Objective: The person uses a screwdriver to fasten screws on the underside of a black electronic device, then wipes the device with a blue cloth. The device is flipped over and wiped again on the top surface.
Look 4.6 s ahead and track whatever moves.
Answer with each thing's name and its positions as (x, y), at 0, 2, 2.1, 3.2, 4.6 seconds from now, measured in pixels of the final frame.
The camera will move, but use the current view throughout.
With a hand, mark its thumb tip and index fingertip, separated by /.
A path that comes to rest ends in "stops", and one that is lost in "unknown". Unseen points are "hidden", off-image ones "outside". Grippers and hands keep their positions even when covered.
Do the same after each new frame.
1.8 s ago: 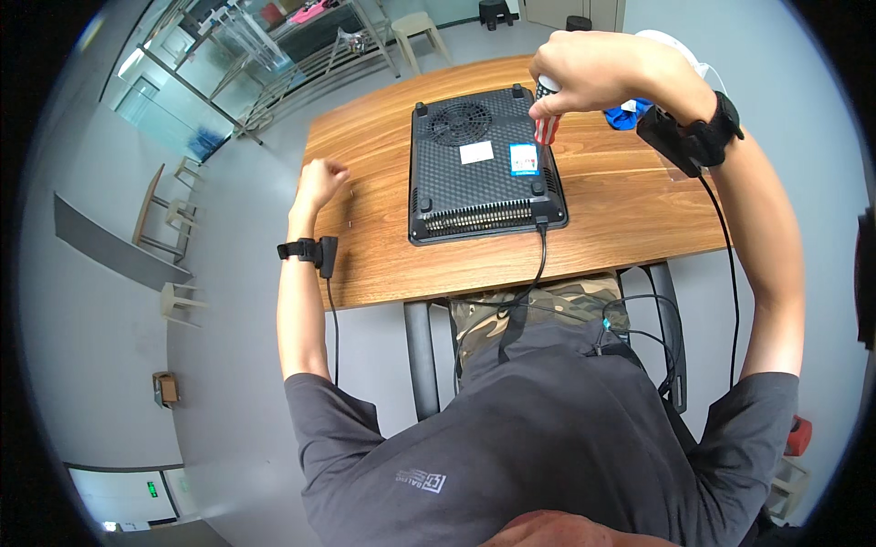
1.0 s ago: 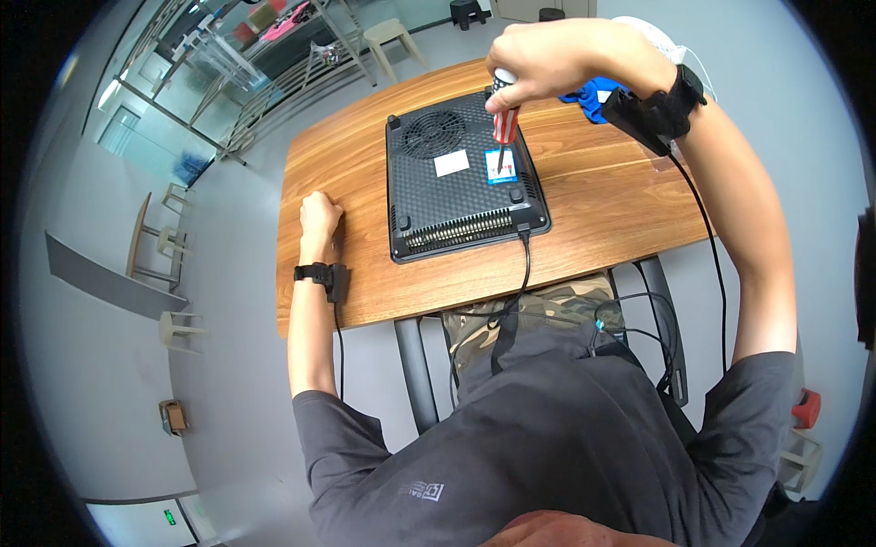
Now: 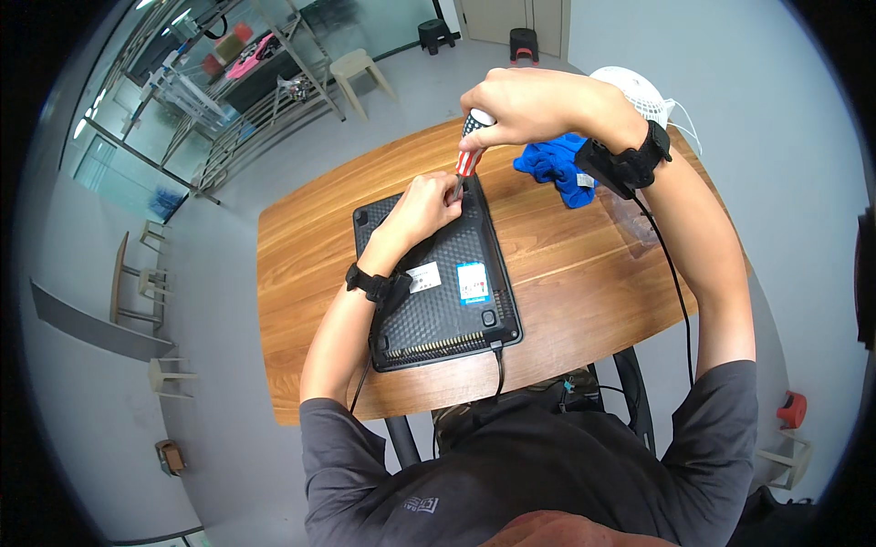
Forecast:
stars-and-stripes screwdriver: (468, 157) (460, 140) (460, 140) (463, 136) (450, 140)
left hand: (454, 204)/(447, 201) (472, 166)/(461, 165) (472, 166)/(461, 166) (467, 147)/(455, 137) (458, 141)/(444, 126)
right hand: (465, 147)/(489, 120) (448, 132)/(471, 111) (448, 131)/(471, 110) (456, 131)/(467, 134) (438, 134)/(442, 117)

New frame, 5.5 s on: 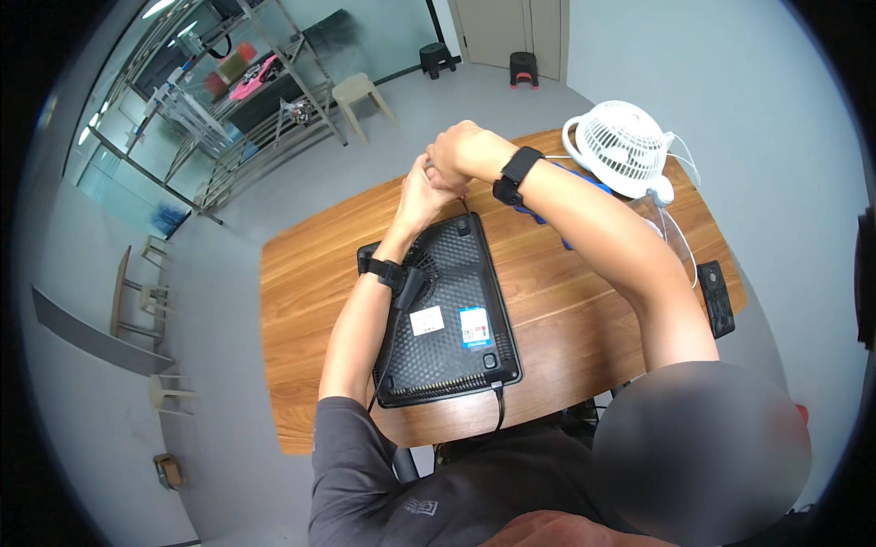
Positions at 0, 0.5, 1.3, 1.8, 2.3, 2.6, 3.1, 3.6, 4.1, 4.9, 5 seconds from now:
stars-and-stripes screwdriver: (453, 189) (458, 185) (458, 181) (454, 183) (456, 182) (456, 181) (460, 179) (460, 189) (460, 187) (407, 167) (372, 188)
left hand: (465, 185)/(446, 161) (468, 188)/(462, 179) (464, 189)/(462, 182) (465, 191)/(460, 186) (465, 191)/(462, 182) (464, 191)/(462, 181) (470, 193)/(468, 184) (324, 285)/(323, 279) (322, 376)/(315, 376) (330, 305)/(325, 304) (340, 280)/(336, 278)
right hand: (450, 175)/(450, 168) (452, 170)/(459, 165) (442, 175)/(457, 170) (446, 172)/(455, 165) (436, 173)/(456, 161) (453, 179)/(453, 163) (451, 178)/(465, 163) (444, 180)/(462, 166) (447, 174)/(461, 163) (391, 152)/(409, 135) (357, 169)/(376, 149)

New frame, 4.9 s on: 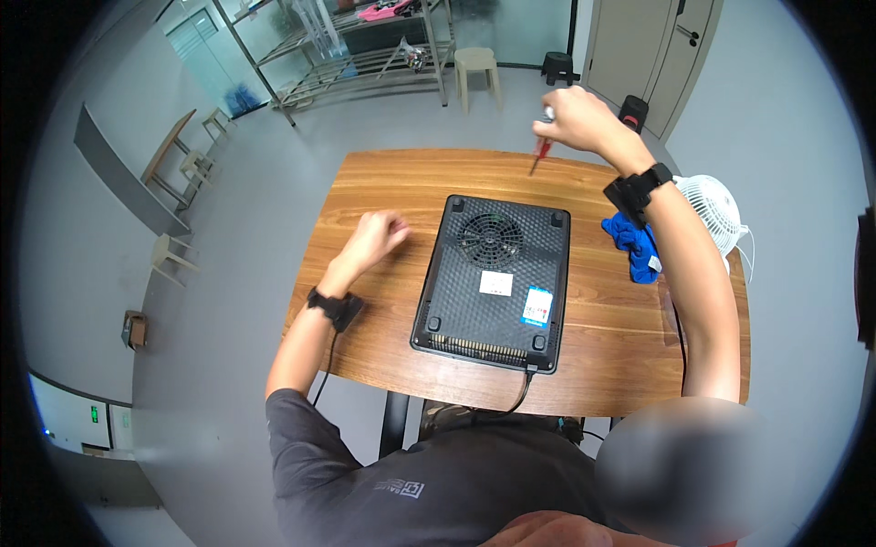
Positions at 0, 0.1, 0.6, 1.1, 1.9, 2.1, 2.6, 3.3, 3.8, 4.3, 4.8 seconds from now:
stars-and-stripes screwdriver: (542, 145) (508, 147) (456, 174) (456, 173) (465, 150) (457, 153) (457, 160) (452, 166) (455, 166) (448, 161) (449, 159)
left hand: (404, 232)/(400, 230) (427, 214)/(422, 211) (449, 210)/(442, 208) (452, 207)/(445, 205) (460, 184)/(450, 181) (461, 187)/(448, 183) (470, 186)/(448, 191) (467, 186)/(445, 196) (461, 184)/(450, 183) (459, 175)/(450, 169) (462, 167)/(451, 161)
right hand: (537, 126)/(555, 121) (506, 124)/(525, 117) (452, 157)/(470, 147) (454, 152)/(470, 143) (457, 128)/(478, 122) (447, 134)/(469, 126) (446, 141)/(467, 134) (439, 147)/(459, 138) (441, 147)/(463, 141) (441, 150)/(453, 141) (440, 151)/(459, 134)

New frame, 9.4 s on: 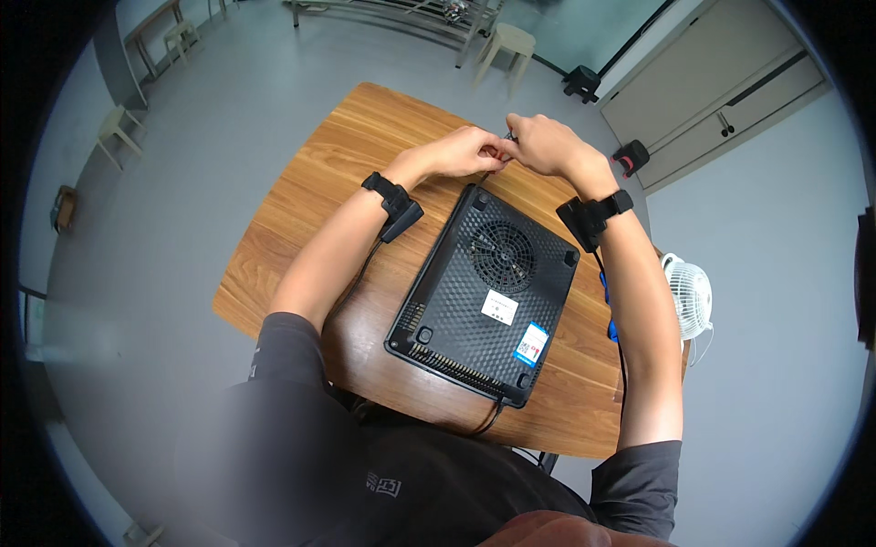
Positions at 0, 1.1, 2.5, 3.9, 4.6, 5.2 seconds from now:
stars-and-stripes screwdriver: (500, 153) (496, 157) (370, 207) (375, 217) stops
blue cloth: (610, 309) (610, 309) (624, 292) (548, 262) (530, 235) (482, 205)
left hand: (501, 166)/(501, 163) (502, 167)/(497, 157) (358, 205)/(372, 200) (435, 370)/(488, 323) (435, 377)/(492, 333) unknown
right hand: (500, 144)/(517, 138) (489, 148)/(512, 142) (616, 311)/(633, 294) (530, 256)/(541, 231) (514, 199)/(523, 192) (455, 179)/(456, 168)

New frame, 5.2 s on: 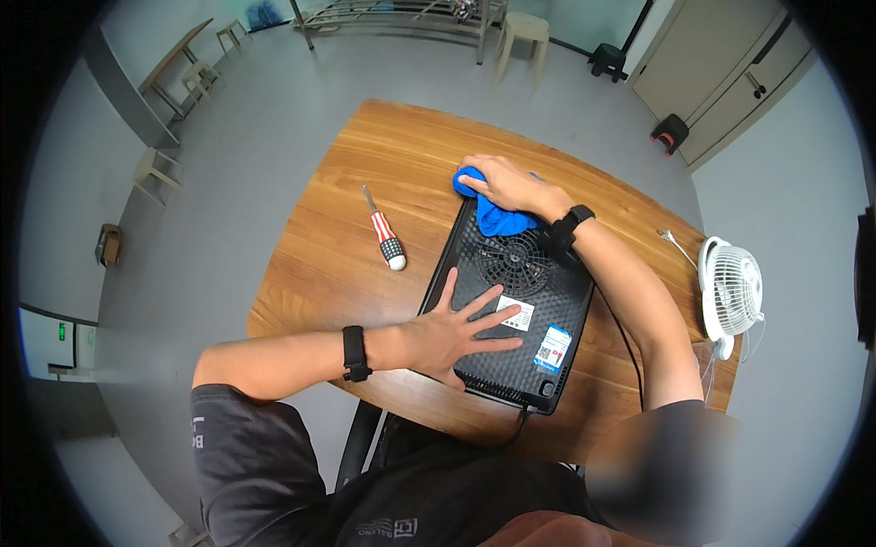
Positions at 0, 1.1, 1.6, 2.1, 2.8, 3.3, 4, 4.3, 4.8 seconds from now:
blue cloth: (497, 205) (473, 214) (466, 228) (523, 233) (554, 237) (578, 293) (577, 251) (569, 283) (563, 287)
black electronic device: hidden (511, 302) (509, 299) (515, 304) (520, 290) (523, 281) stops
right hand: (462, 182)/(465, 170) (436, 254)/(421, 235) (437, 270)/(420, 256) (505, 257)/(499, 233) (566, 255)/(564, 232) (576, 321)/(584, 291) (567, 257)/(575, 236) (561, 315)/(565, 289) (551, 310)/(551, 284)

